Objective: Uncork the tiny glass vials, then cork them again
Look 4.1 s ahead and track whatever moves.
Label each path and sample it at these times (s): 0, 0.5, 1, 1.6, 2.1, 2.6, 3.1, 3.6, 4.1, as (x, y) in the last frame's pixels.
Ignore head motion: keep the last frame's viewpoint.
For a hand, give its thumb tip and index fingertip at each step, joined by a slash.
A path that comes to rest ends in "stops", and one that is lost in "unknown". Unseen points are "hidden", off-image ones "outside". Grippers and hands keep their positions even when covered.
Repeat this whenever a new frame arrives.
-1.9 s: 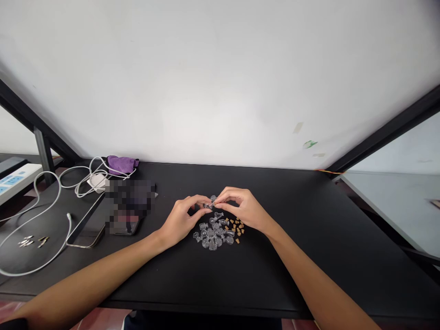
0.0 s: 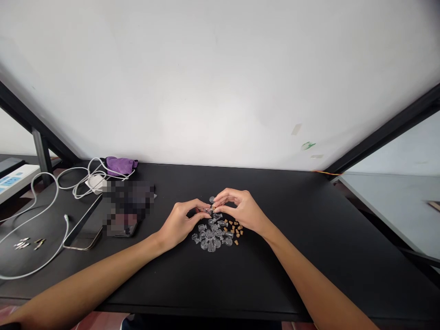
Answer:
right hand: (214, 209)/(215, 204) (214, 211)/(214, 206) (214, 211)/(214, 206) (213, 209)/(212, 208) (213, 209)/(212, 209) (213, 209)/(212, 209) (213, 209)/(211, 209) (213, 210)/(211, 213) (213, 210)/(213, 215)

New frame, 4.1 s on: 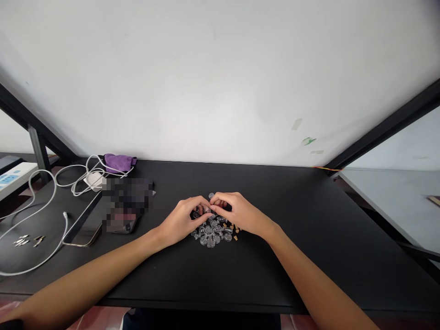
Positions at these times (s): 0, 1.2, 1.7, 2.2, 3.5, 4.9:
left hand: (212, 214)/(211, 211) (213, 222)/(211, 220) stops
right hand: (212, 207)/(211, 212) (214, 214)/(216, 219) (215, 215)/(218, 220) (215, 215)/(220, 220) (216, 217)/(223, 220) (216, 216)/(225, 219)

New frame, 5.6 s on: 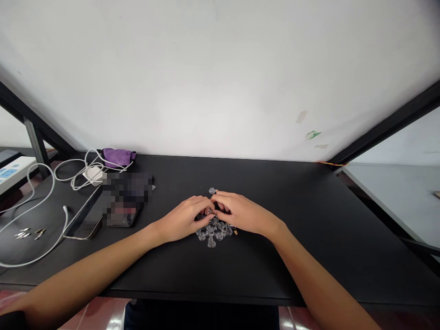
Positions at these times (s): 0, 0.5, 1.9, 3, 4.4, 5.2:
left hand: (212, 216)/(213, 217) (212, 216)/(213, 217) (212, 216)/(214, 217) (213, 215)/(214, 217) (210, 215)/(213, 209) (205, 206)/(205, 206)
right hand: (216, 210)/(225, 213) (216, 210)/(225, 213) (217, 210)/(226, 214) (216, 210)/(224, 214) (221, 189)/(217, 192) (210, 199)/(213, 205)

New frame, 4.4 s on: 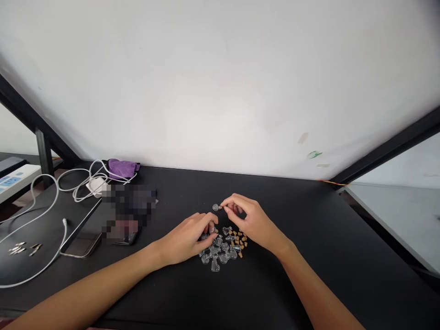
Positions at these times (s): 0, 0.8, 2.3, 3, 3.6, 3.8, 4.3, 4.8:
tiny clear glass vial: (211, 227) (208, 222) (207, 218) (208, 216) (208, 214) (209, 214) (208, 215) (207, 217)
left hand: (214, 235)/(217, 228) (209, 225)/(209, 224) (208, 219)/(210, 219) stops
right hand: (226, 208)/(222, 211) (215, 218)/(218, 225) (215, 214)/(213, 215) (215, 214)/(216, 212) (229, 222)/(230, 221) (237, 226)/(237, 226) (239, 232)/(243, 232) (236, 230)/(239, 228)

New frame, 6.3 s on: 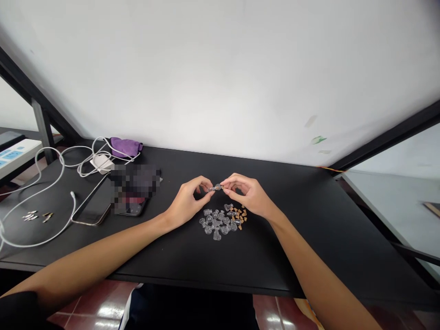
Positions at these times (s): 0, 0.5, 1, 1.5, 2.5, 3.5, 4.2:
right hand: (224, 190)/(220, 186) (224, 191)/(222, 188) (241, 200)/(237, 198) (245, 200)/(239, 198) (243, 199)/(239, 195) (229, 191)/(226, 191) (225, 193)/(222, 192)

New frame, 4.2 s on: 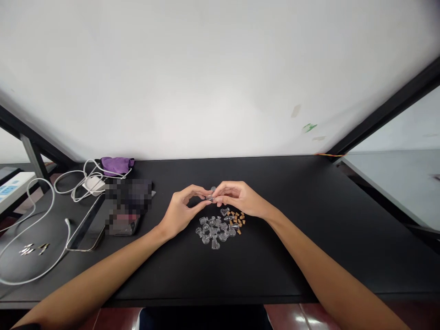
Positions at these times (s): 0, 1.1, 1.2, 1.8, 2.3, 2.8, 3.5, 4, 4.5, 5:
tiny clear glass vial: (209, 198) (200, 193) (200, 192) hidden hidden hidden hidden hidden hidden hidden
small tan cork: (214, 198) (205, 193) (205, 192) hidden hidden hidden hidden hidden hidden hidden
tiny clear glass vial: (225, 212) (225, 212) (225, 212) (221, 207) (217, 205) (207, 201) stops
small tan cork: hidden hidden hidden hidden hidden (226, 211) (219, 197) (215, 201) stops
left hand: (211, 202)/(209, 195) (201, 197)/(203, 192) (202, 196)/(203, 191) (209, 204)/(212, 201) (214, 212)/(219, 199) (211, 205)/(213, 199) (211, 205)/(213, 199) (211, 207)/(213, 201) stops
right hand: (216, 200)/(213, 199) (226, 212)/(227, 209) (226, 213)/(228, 210) (224, 208)/(226, 207) (221, 209)/(222, 208) (226, 212)/(228, 211) (221, 199)/(221, 198) (217, 203)/(217, 201) stops

